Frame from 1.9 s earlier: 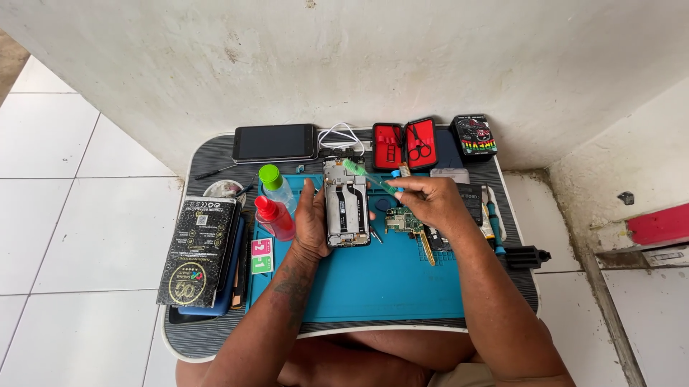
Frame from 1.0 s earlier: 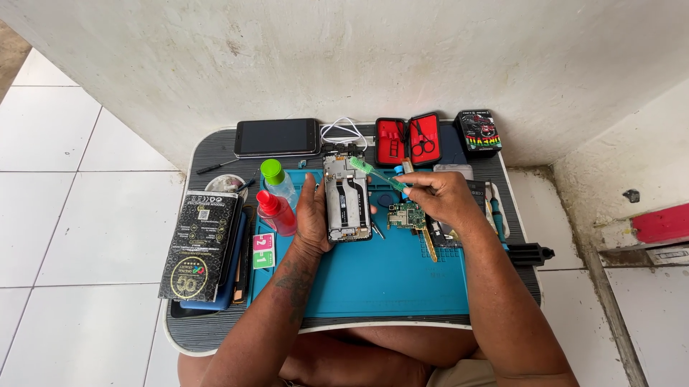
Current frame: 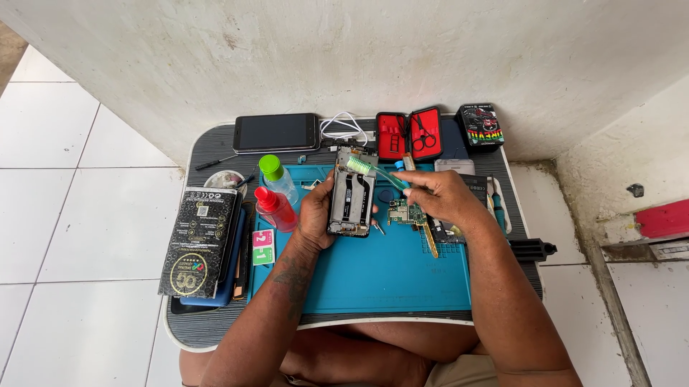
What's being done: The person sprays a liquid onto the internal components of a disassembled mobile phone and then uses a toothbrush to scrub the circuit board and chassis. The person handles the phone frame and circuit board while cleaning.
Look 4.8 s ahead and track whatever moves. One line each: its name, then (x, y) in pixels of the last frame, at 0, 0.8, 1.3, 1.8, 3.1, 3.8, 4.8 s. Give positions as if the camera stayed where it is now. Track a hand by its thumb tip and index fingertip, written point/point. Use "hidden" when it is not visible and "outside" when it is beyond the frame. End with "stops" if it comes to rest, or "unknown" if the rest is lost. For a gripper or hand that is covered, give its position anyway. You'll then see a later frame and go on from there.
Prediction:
left hand: (340, 177)/(353, 160) (344, 178)/(359, 166) (343, 179)/(359, 168) (339, 175)/(356, 169) (339, 173)/(360, 170) (337, 173)/(354, 162) (345, 182)/(338, 153)

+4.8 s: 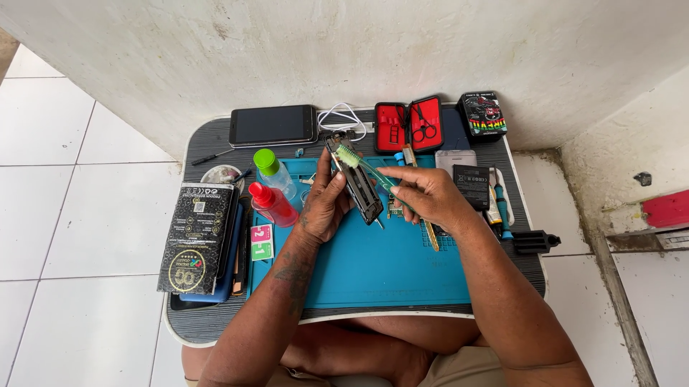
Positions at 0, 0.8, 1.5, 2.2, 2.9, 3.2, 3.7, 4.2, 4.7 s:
green toothbrush: (377, 176) (377, 174) (378, 172) (376, 174) (378, 179) (376, 181) (372, 198) (371, 208) (373, 206)
left hand: (343, 174)/(335, 144) (342, 173)/(338, 144) (338, 168)/(341, 143) (330, 164)/(346, 153) (326, 160)/(346, 156) (325, 160)/(347, 156) (320, 160)/(343, 156) stops
right hand: (397, 189)/(383, 169) (398, 189)/(383, 170) (400, 188)/(385, 167) (396, 191)/(383, 170) (398, 195)/(386, 174) (393, 195)/(381, 177) (389, 207)/(375, 192) (389, 214)/(372, 200) (389, 211)/(374, 200)

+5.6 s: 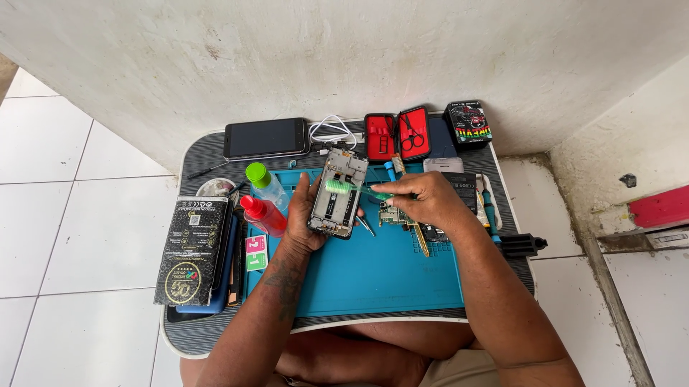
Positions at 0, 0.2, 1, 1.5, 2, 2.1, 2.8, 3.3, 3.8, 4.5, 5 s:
disassembled phone chassis: (338, 193) (342, 190) (351, 187) (358, 186) (354, 180) (354, 180) (354, 178) (352, 175) (351, 174) (350, 173) (344, 170)
green toothbrush: (372, 193) (365, 206) (376, 194) (378, 189) (375, 202) (379, 204) (379, 203) (383, 200) (385, 198) (369, 201) (368, 207)
left hand: (306, 170)/(338, 167) (301, 170)/(342, 171) (293, 172)/(352, 177) (308, 175)/(356, 183) (303, 169)/(349, 173) (303, 168)/(349, 171) (305, 169)/(341, 160) (302, 167)/(342, 164) (302, 167)/(343, 164) (299, 168)/(344, 164) (301, 172)/(326, 154)
right hand: (389, 202)/(376, 190) (383, 212)/(369, 201) (392, 203)/(377, 188) (393, 200)/(379, 184) (393, 211)/(377, 196) (398, 211)/(382, 197) (399, 213)/(384, 198) (403, 208)/(387, 192) (403, 209)/(387, 193) (388, 211)/(373, 197) (395, 216)/(377, 204)

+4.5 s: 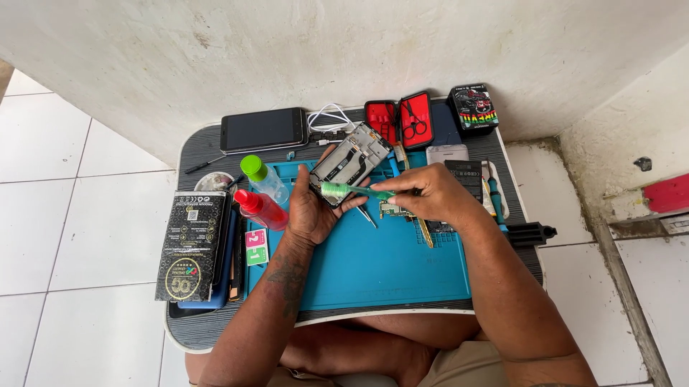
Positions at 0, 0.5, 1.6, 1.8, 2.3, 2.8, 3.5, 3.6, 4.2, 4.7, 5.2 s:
disassembled phone chassis: (350, 164) (344, 161) (337, 160) (337, 161) (340, 161) (339, 160) (338, 162) (338, 162) (337, 162) (336, 159) (334, 154)
green toothbrush: (369, 192) (369, 199) (383, 198) (383, 201) (386, 187) (387, 194) (388, 183) (387, 183) (382, 194) (377, 193) (373, 193)
left hand: (297, 160)/(343, 155) (299, 164)/(325, 145) (320, 175)/(324, 147) (320, 174)/(324, 147) (320, 174)/(327, 149) (317, 172)/(326, 149) (315, 169)/(328, 152) (315, 171)/(328, 154) (314, 168)/(329, 153) (317, 169)/(325, 149) (321, 173)/(322, 148)
right hand: (390, 203)/(374, 188) (397, 208)/(378, 196) (407, 202)/(395, 190) (408, 205)/(395, 194) (409, 195)/(395, 181) (408, 200)/(396, 187) (411, 189)/(399, 176) (410, 189)/(399, 177) (405, 197)/(393, 187) (398, 194)/(385, 185) (397, 198)/(382, 190)

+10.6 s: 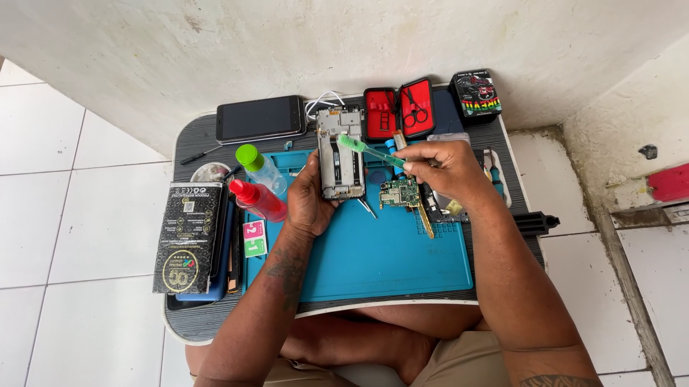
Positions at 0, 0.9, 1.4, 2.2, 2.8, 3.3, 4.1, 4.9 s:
disassembled phone chassis: (341, 154) (349, 186) (351, 188) (360, 192) stops
green toothbrush: (382, 156) (387, 148) (386, 149) (395, 140) (394, 140) stops
green circuit board: (399, 193) (399, 193) (399, 193) (399, 193) (399, 193) (398, 193) (387, 184) (380, 174)
left hand: (318, 157)/(331, 140) (335, 185)/(330, 145) (346, 177)/(330, 147) (356, 187)/(343, 153) (393, 212)/(386, 180) (391, 210)/(381, 183) (388, 199)/(370, 176) (359, 181)/(356, 164)
right hand: (408, 168)/(398, 154) (411, 159)/(402, 145) (406, 164)/(399, 146) (409, 161)/(403, 142) (411, 163)/(402, 142) (410, 164)/(402, 143) (400, 168)/(391, 144) (394, 165)/(387, 140)

